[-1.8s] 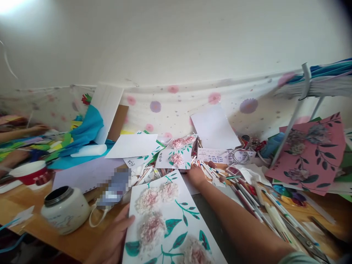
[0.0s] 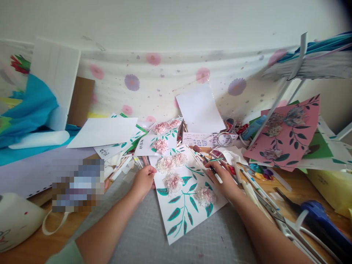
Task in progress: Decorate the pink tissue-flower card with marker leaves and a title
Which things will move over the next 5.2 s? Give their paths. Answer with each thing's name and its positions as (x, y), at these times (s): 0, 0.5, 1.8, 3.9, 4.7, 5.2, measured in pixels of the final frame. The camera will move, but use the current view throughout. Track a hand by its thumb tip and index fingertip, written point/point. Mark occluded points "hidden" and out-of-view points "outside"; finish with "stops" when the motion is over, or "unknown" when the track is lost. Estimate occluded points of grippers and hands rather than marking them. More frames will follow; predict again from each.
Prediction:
white card with pink tissue flowers and green leafy stems: (182, 191) (188, 187) (182, 183) stops
black brush marker with grey end: (213, 172) (222, 173) (213, 188) (205, 182) (188, 197) (184, 197)
black marker cap: (206, 161) (213, 163) (185, 188) hidden hidden hidden
left hand: (160, 169)/(158, 170) (157, 165)/(154, 166) (173, 189)/(172, 188) (172, 220)/(163, 222) (163, 233)/(161, 223) (164, 224)/(157, 224)
right hand: (207, 170)/(206, 169) (210, 168)/(212, 170) (197, 183)/(201, 190) (191, 180)/(192, 173) (174, 196)/(175, 199) (172, 198)/(171, 196)

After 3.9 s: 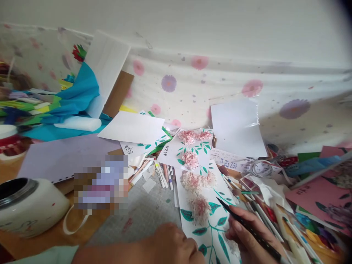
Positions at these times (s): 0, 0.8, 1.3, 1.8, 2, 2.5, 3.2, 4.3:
black brush marker with grey end: (256, 235) (224, 242) (219, 241) (220, 243) (221, 243) stops
left hand: outside outside/(182, 260) outside/(180, 262) outside/(181, 261) outside/(180, 263) outside/(180, 263) outside outside
right hand: (233, 222)/(230, 209) (202, 230)/(203, 235) (199, 231)/(199, 229) (199, 234)/(200, 234) (201, 233)/(201, 233) (200, 235)/(201, 236) (202, 231)/(203, 232) (201, 232)/(202, 236)

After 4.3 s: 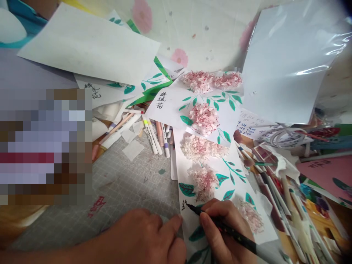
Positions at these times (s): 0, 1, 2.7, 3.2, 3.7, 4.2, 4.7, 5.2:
black brush marker with grey end: (235, 235) (238, 238) (250, 249) (245, 247) (242, 244) (238, 249) (241, 250) (240, 256)
right hand: (203, 216)/(205, 222) (203, 216)/(206, 223) (209, 222)/(210, 223) unknown

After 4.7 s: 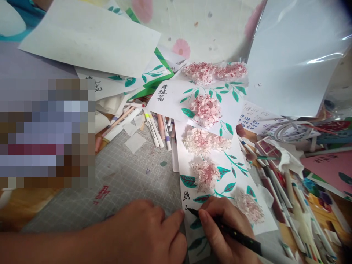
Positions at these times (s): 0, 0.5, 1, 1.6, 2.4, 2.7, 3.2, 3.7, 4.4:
black brush marker with grey end: (240, 238) (238, 242) (244, 236) (243, 232) (241, 234) (242, 232) (244, 231) (244, 231) (245, 240)
left hand: (167, 246)/(167, 249) (166, 249)/(167, 250) (165, 247)/(168, 249) (164, 246)/(167, 249) (164, 248)/(167, 250) (164, 247)/(167, 248) (165, 246)/(167, 248) (165, 245)/(167, 248) (166, 263)/(167, 258)
right hand: (200, 211)/(206, 224) (200, 215)/(205, 228) (205, 211)/(208, 224) (204, 207)/(207, 219) (202, 210)/(207, 223) (203, 209)/(207, 223) (206, 206)/(209, 219) (205, 207)/(209, 220) (205, 213)/(209, 225)

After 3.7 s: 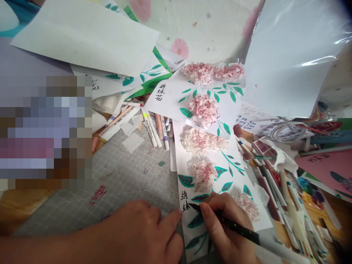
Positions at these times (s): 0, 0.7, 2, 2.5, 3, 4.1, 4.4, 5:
black brush marker with grey end: (240, 230) (242, 238) hidden (241, 247) (243, 248) (242, 252) (242, 249) (246, 250)
left hand: (163, 245)/(164, 247) (163, 263)/(164, 257) unknown

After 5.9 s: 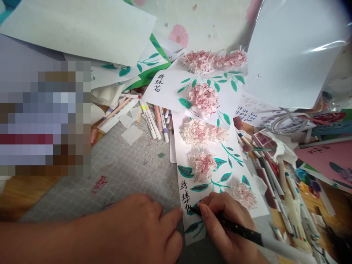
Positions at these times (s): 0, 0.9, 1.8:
black brush marker with grey end: (243, 232) (299, 238) outside
black marker cap: hidden (179, 200) (205, 252)
left hand: (160, 252)/(162, 246) (187, 212)/(168, 201) outside/(178, 263)
right hand: (203, 207)/(210, 223) (256, 198)/(253, 197) outside

